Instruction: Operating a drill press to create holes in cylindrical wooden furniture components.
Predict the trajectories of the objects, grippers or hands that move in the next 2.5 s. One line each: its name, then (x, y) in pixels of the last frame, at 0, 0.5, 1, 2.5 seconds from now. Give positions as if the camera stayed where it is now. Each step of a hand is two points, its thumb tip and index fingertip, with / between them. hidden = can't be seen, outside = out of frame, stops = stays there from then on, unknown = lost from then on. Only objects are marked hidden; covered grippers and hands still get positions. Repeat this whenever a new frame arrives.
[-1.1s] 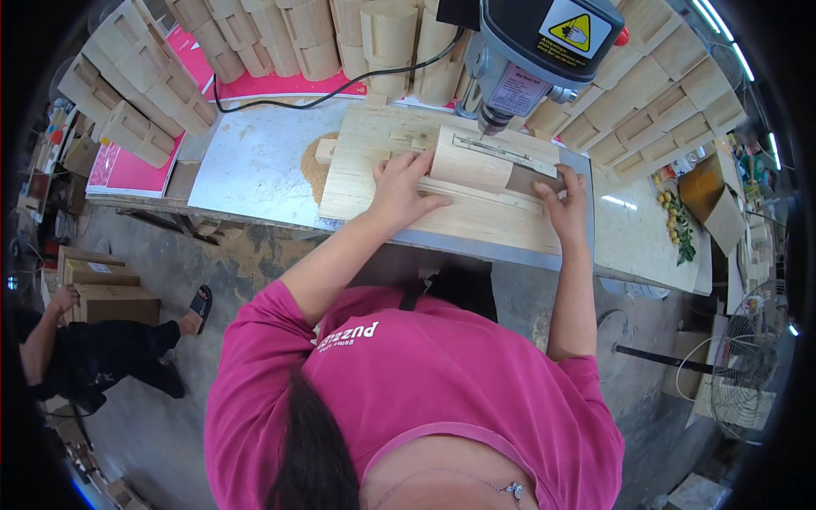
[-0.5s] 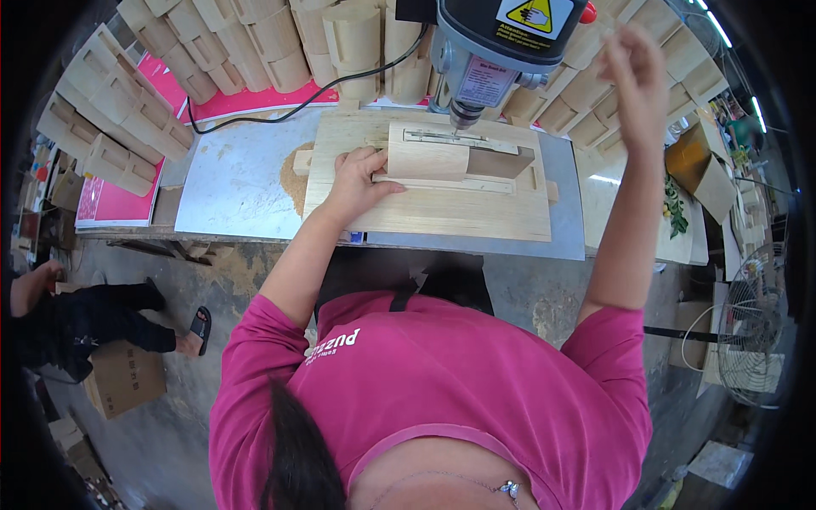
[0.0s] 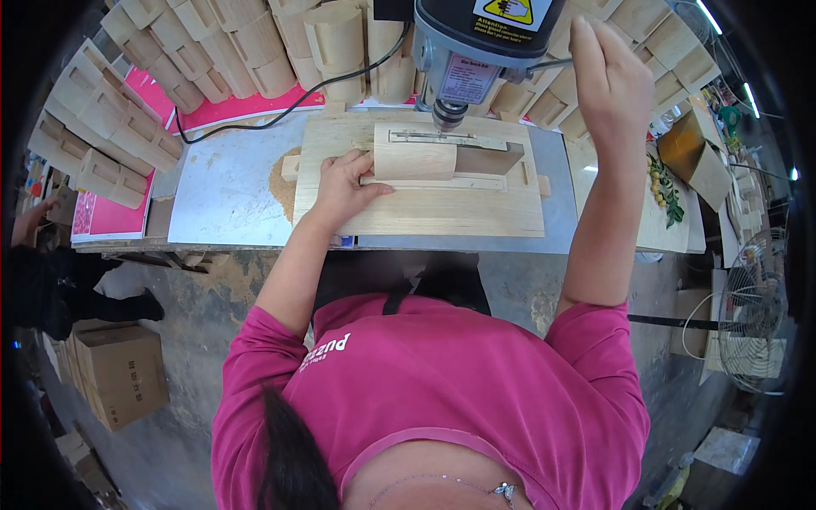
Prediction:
cylindrical wooden component: (442, 153) (443, 152) (472, 152) (467, 151)
drill press feed lever with red knob: (558, 62) (526, 114) hidden (562, 4)
left hand: (385, 193)/(385, 160) (387, 193)/(385, 159) (413, 192)/(409, 159) (423, 189)/(412, 155)
right hand: (572, 28)/(569, 35) (512, 145)/(508, 139) outside (539, 67)/(539, 46)

